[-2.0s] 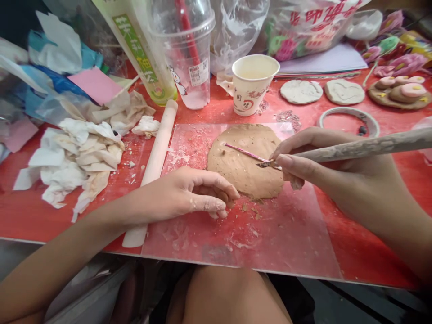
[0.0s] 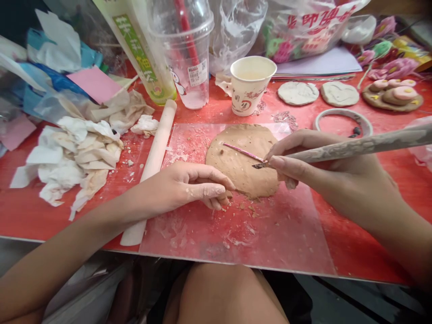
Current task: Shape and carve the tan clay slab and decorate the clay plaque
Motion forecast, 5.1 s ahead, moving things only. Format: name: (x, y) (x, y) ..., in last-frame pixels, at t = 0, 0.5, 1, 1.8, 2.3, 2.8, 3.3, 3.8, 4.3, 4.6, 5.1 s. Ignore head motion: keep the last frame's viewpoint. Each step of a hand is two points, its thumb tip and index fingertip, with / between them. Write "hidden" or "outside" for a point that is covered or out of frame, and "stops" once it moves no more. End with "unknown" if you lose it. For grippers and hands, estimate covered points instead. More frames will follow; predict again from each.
clay-covered carving knife: (350, 148) (346, 148) (323, 151) (330, 154) (330, 178) (319, 185) (317, 184) (317, 183) (315, 186) (316, 171) (313, 173)
small tan clay piece: (226, 195) (221, 195) (220, 193) (221, 175) (217, 161) (216, 168) (215, 169) (215, 168) (213, 170) (219, 166) (220, 169)
left hand: (226, 192)/(234, 192) (225, 185)/(234, 190) (225, 187)/(228, 183) (205, 148)/(226, 162) (190, 138)/(218, 142) (194, 142)/(224, 145) (195, 144)/(223, 145) (195, 147)/(224, 144) (196, 147)/(224, 147) (202, 151)/(222, 145) (220, 175)/(228, 156)
right hand: (272, 162)/(268, 166) (272, 162)/(269, 164) (273, 162)/(270, 161) (273, 159)/(270, 159) (245, 167)/(254, 162) (241, 172)/(247, 169) (241, 173)/(249, 172) (240, 171)/(249, 171) (241, 173)/(251, 174) (241, 172)/(254, 168) (242, 174)/(252, 168)

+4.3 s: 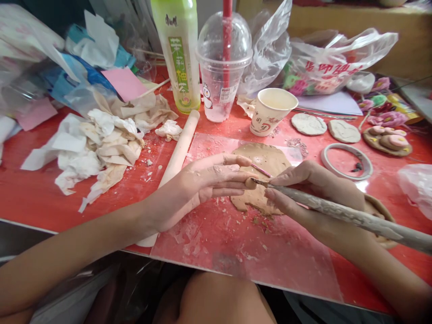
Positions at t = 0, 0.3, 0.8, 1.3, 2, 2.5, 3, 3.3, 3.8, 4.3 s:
clay-covered carving knife: (343, 212) (344, 198) (343, 200) (341, 194) (341, 204) (340, 206) (339, 208) (339, 208) (339, 214) (342, 203)
small tan clay piece: (250, 184) (253, 180) (250, 183) (248, 192) (246, 191) (247, 193) (247, 193) (247, 193) (248, 193) (249, 189)
left hand: (245, 162)/(258, 164) (243, 165)/(255, 162) (252, 188)/(258, 172) (253, 190)/(256, 184) (252, 193)/(258, 185) (251, 193)/(258, 186) (250, 192)/(258, 186) (251, 192)/(258, 186) (252, 193)/(258, 186) (251, 192)/(255, 182)
right hand: (267, 189)/(277, 192) (268, 188)/(279, 186) (270, 190)/(280, 187) (272, 191)/(274, 186) (269, 195)/(269, 195) (268, 198)/(267, 197) (271, 200)/(270, 198) (270, 201)/(269, 198) (270, 200)/(268, 199) (276, 193)/(280, 190)

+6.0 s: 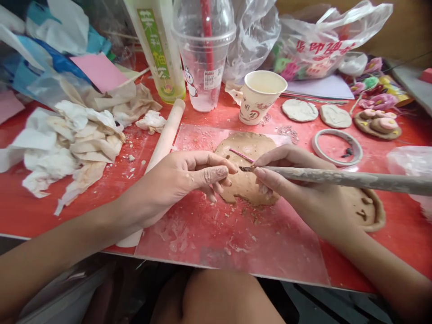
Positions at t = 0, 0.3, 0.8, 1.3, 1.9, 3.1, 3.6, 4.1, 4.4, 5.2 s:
clay-covered carving knife: (337, 177) (346, 169) (363, 163) (362, 158) (345, 159) (320, 180) (332, 172) (345, 158) (325, 172) (316, 164)
left hand: (231, 173)/(234, 175) (233, 172)/(226, 185) (231, 184)/(238, 177) (240, 191)/(244, 188) (226, 187)/(235, 190) (227, 190)/(219, 190) stops
right hand: (254, 171)/(259, 173) (260, 163)/(263, 167) (270, 156)/(275, 164) (278, 152)/(283, 163) (274, 153)/(275, 159) (249, 180)/(264, 191) (264, 184)/(286, 194) (280, 179)/(299, 182) (251, 182)/(260, 188) (250, 178)/(259, 185)

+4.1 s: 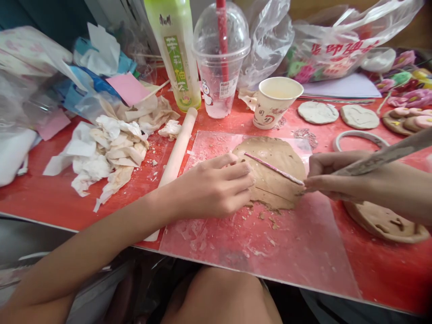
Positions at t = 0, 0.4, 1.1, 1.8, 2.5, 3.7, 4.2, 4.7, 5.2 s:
clay-covered carving knife: (375, 161) (351, 176) (340, 168) (347, 163) (360, 157) hidden (381, 140) (379, 140) (367, 187)
thin pink stick: (273, 168) (273, 168) (273, 168) (273, 168) (273, 168) hidden (284, 163) (293, 167) (293, 167)
right hand: (301, 183)/(322, 187) (269, 185)/(279, 192) (268, 181)/(278, 189) (274, 178)/(282, 185) (283, 172)/(289, 179) unknown

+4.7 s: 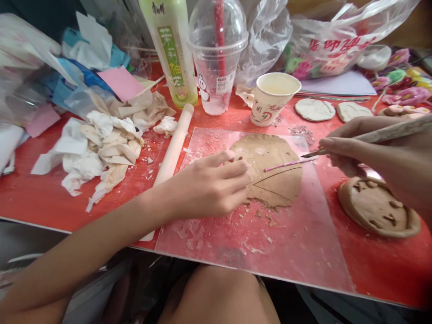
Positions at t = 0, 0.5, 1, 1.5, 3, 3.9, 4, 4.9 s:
clay-covered carving knife: (375, 137) (362, 184) (361, 186) (361, 189) (364, 203) (363, 174) (362, 169) (360, 133)
left hand: (241, 188)/(237, 190) (240, 187)/(236, 189) (242, 188)/(236, 190) (243, 190)/(237, 190) (242, 188)/(236, 190) (242, 184)/(237, 186) (241, 183)/(237, 185) (226, 165)/(229, 171)
right hand: (320, 143)/(325, 150) (305, 172)/(315, 180) (298, 175)/(310, 182) (295, 175)/(306, 185) (302, 191)/(327, 205) (311, 168)/(314, 166) unknown

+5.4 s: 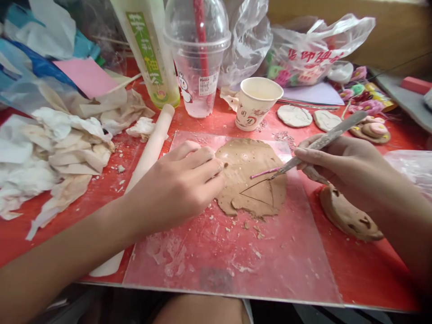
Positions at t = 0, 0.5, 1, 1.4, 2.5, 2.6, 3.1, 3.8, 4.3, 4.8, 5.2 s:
clay-covered carving knife: (320, 144) (318, 144) (316, 144) (315, 146) (310, 150) (308, 150) (307, 153) (303, 160) (304, 161) (314, 160) (325, 159)
left hand: (213, 178)/(211, 185) (215, 179)/(215, 186) (214, 180)/(215, 187) (215, 181)/(215, 188) (215, 181)/(215, 190) (215, 181)/(215, 189) (216, 182)/(217, 189) (216, 181)/(217, 188) (217, 182)/(216, 188) (218, 182)/(217, 189) (223, 192)/(224, 194)
right hand: (293, 152)/(297, 161) (291, 152)/(296, 161) (288, 154)/(293, 162) (330, 124)/(322, 123) (307, 138)/(322, 139) (306, 138)/(320, 140) (302, 141)/(319, 144) (296, 147)/(315, 152) (296, 148)/(314, 154) unknown

